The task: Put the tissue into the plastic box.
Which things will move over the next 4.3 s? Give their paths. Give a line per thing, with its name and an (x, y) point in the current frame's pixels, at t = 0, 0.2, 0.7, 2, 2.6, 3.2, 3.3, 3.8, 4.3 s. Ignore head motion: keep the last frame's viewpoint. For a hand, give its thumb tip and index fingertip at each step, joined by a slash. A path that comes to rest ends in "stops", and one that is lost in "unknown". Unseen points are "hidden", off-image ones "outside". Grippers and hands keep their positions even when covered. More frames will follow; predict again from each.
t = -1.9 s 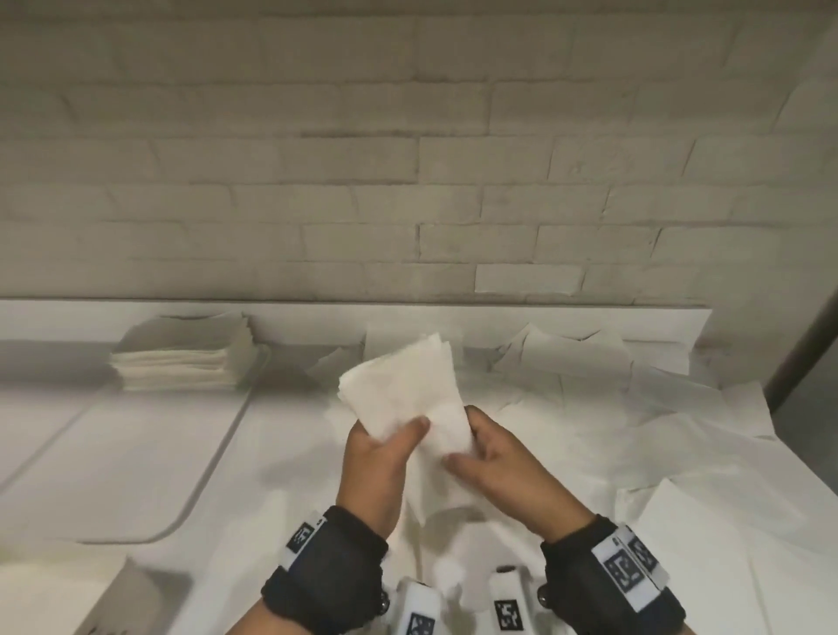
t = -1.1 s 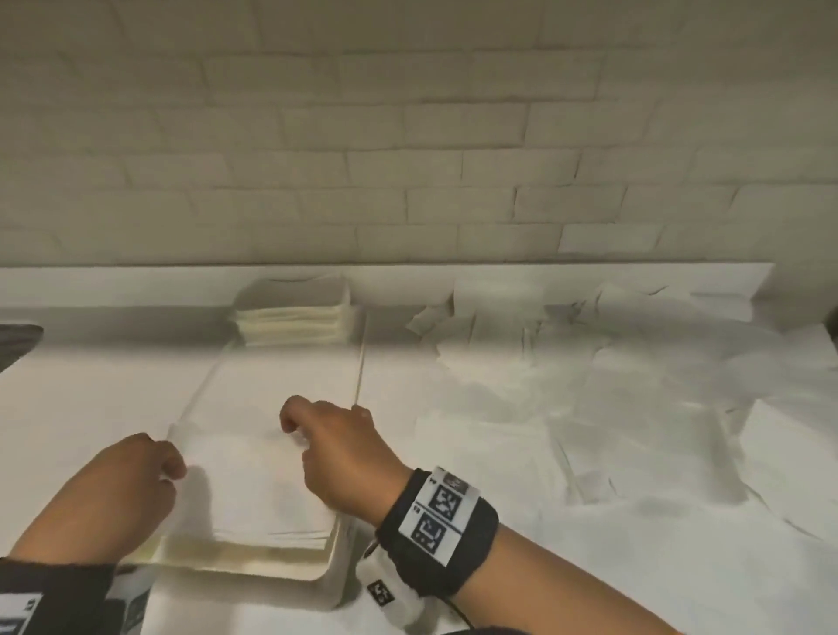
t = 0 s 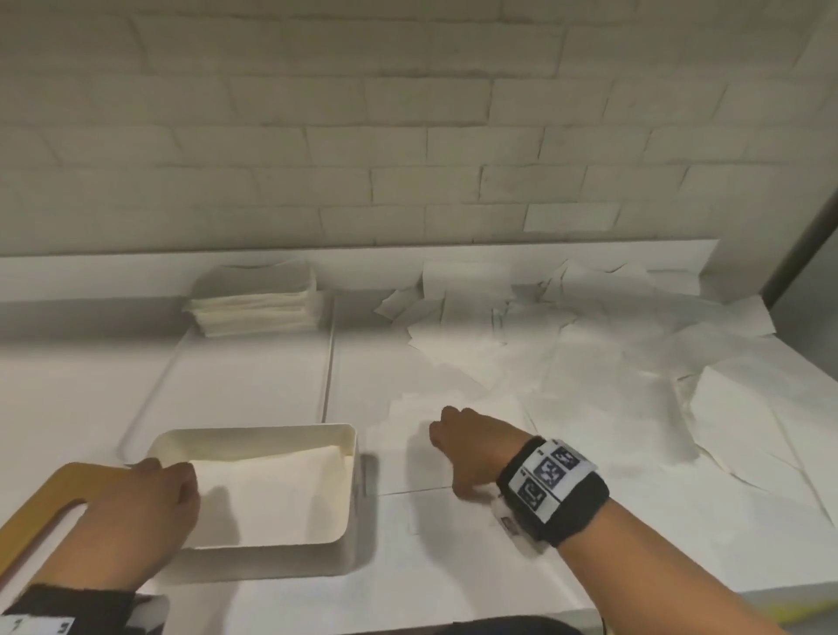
white tissue sheet: (426, 445) (425, 437) (398, 438) (177, 474) (270, 501) (276, 504) (276, 504) (276, 504) hidden
white tissue sheet: hidden hidden hidden hidden (444, 442) (450, 449) (440, 446) (300, 361) (254, 472)
left hand: (172, 489)/(159, 529) (238, 463)/(231, 483) (377, 406)/(361, 437) (238, 403)/(264, 407) (273, 462)/(290, 470) (400, 409)/(405, 373) (423, 421)/(431, 367) (281, 331)/(289, 334) (245, 427)/(245, 435)
right hand: (484, 490)/(446, 452) (468, 460)/(446, 449) (409, 395)/(402, 401) (285, 431)/(311, 425) (485, 466)/(470, 434) (470, 409)/(466, 411) (459, 407)/(457, 411) (478, 416)/(465, 392) (468, 443)/(464, 414)

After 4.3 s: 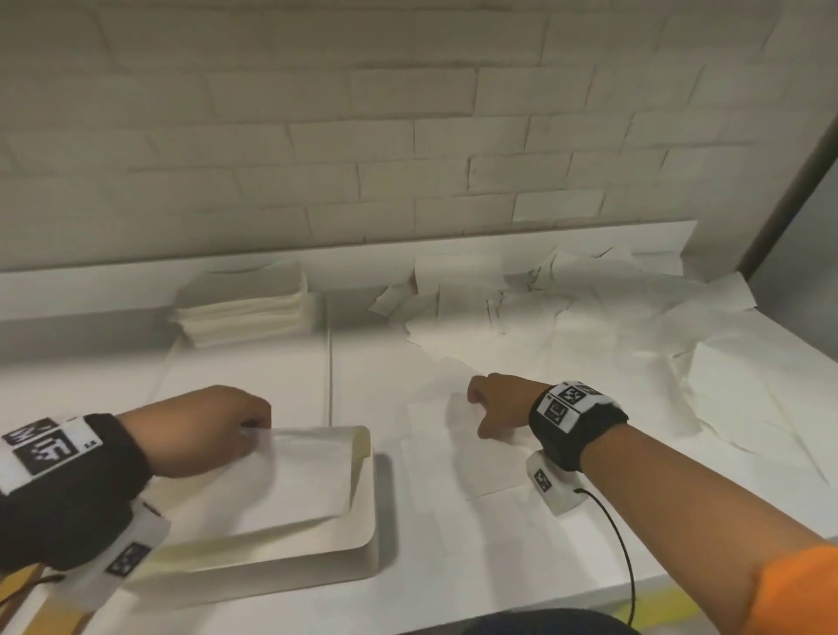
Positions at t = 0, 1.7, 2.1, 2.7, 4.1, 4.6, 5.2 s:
stack of white tissues: hidden hidden hidden (544, 354) (523, 348) (627, 394) (715, 389)

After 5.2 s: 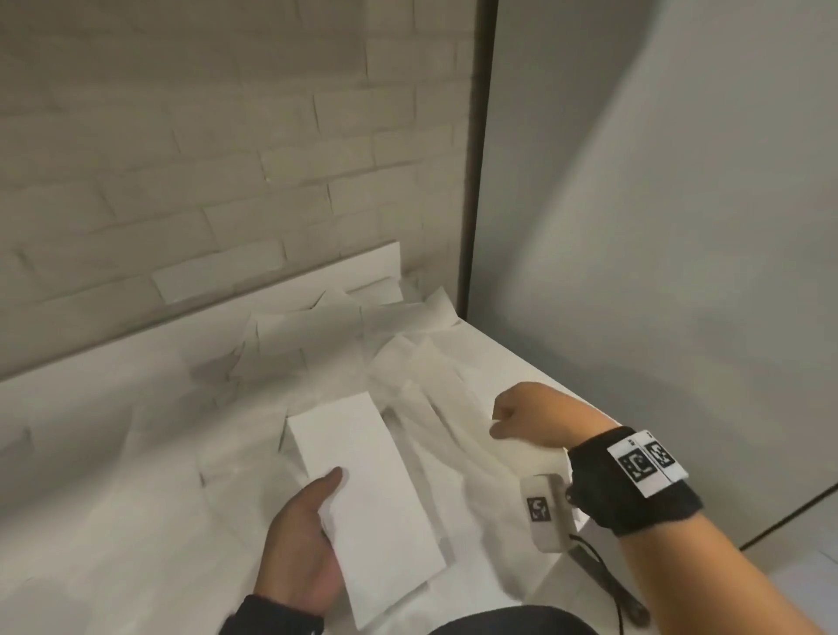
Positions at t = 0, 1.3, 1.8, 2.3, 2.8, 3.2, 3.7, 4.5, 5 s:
stack of white tissues: (367, 504) (361, 497) (346, 506) (337, 515) (367, 509) (354, 509) (319, 498) (297, 430) (295, 443)
left hand: (351, 473)/(375, 458) (338, 474)/(349, 456) (330, 478)/(345, 459) (322, 488)/(333, 472) (307, 489)/(346, 473) (328, 488)/(337, 474) (292, 479)/(307, 454) (304, 438)/(294, 421) (316, 442)/(304, 430)
right hand: (492, 428)/(498, 429) (430, 434)/(458, 445) (442, 441)/(460, 439) (457, 424)/(459, 425) (378, 452)/(369, 442) (410, 428)/(432, 399) (400, 407)/(382, 403) (324, 432)/(309, 386) (320, 439)/(313, 405)

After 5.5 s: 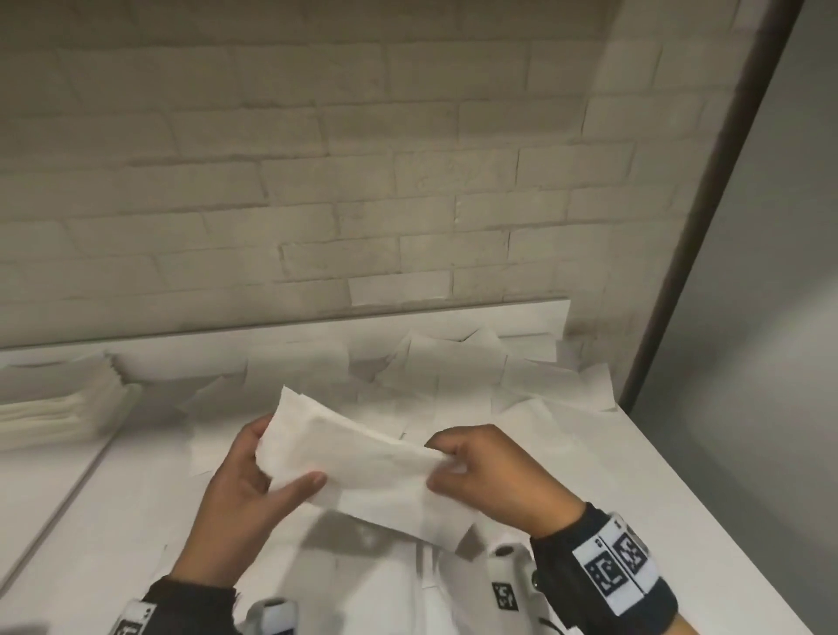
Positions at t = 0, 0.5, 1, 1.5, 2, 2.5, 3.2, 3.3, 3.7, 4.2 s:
stack of white tissues: (367, 469) (347, 495) (356, 493) (315, 486) (320, 509) (331, 528) outside outside outside outside
left hand: (321, 483)/(296, 422) (276, 499)/(251, 450) (299, 528)/(283, 471) (235, 506)/(249, 483) (270, 525)/(256, 518) (261, 544)/(271, 534) outside outside outside outside
right hand: (432, 476)/(424, 473) (392, 461)/(397, 458) (392, 468)/(401, 466) (388, 482)/(391, 472) (393, 510)/(377, 500) (393, 527)/(386, 515) (16, 540)/outside outside outside (76, 563)/(90, 583)

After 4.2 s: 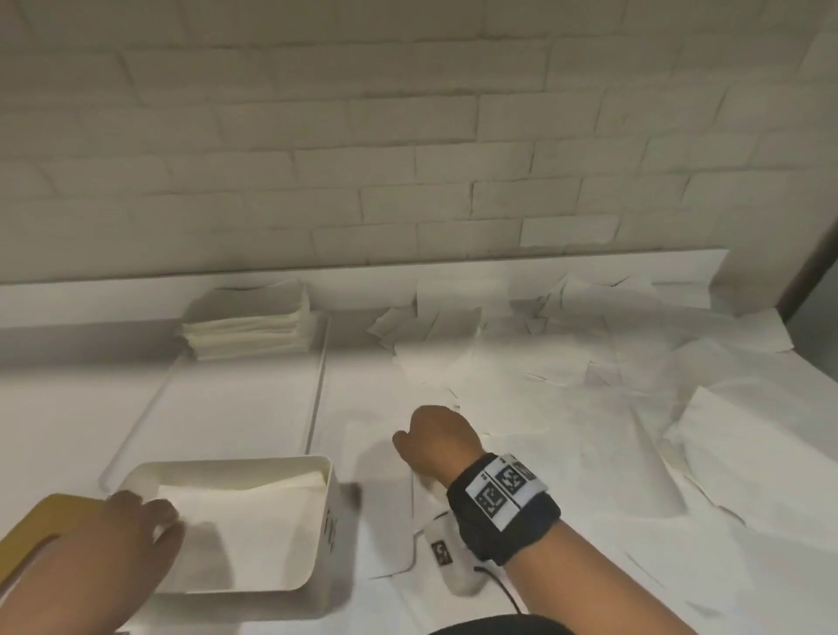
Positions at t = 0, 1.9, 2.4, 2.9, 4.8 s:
right hand: (400, 432)/(411, 448) (510, 421)/(519, 414) (519, 357)/(510, 338) unknown

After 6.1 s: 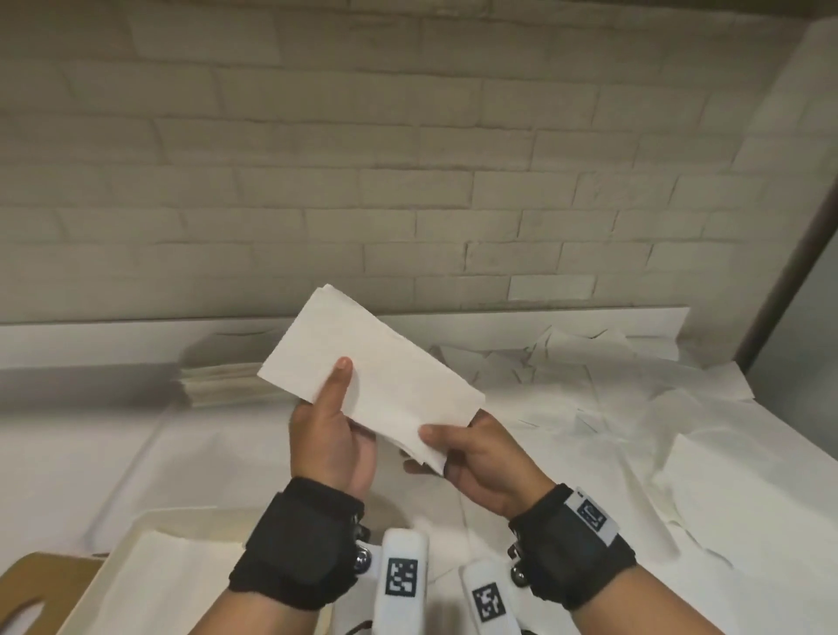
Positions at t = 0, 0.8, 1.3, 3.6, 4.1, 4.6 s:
stack of white tissues: (371, 376) (315, 431) (223, 532) hidden hidden hidden
white tissue sheet: hidden hidden hidden (542, 385) (456, 459) (299, 593)
white tissue sheet: hidden hidden hidden hidden (524, 369) (479, 356)
left hand: (352, 366)/(353, 348) (248, 445)/(225, 401) (145, 491)/(136, 458) (522, 378)/(524, 374) unknown
right hand: (417, 438)/(409, 405) (397, 412)/(377, 403) (308, 536)/(320, 545) (587, 452)/(574, 446) (522, 406)/(512, 377) (478, 347)/(467, 331)

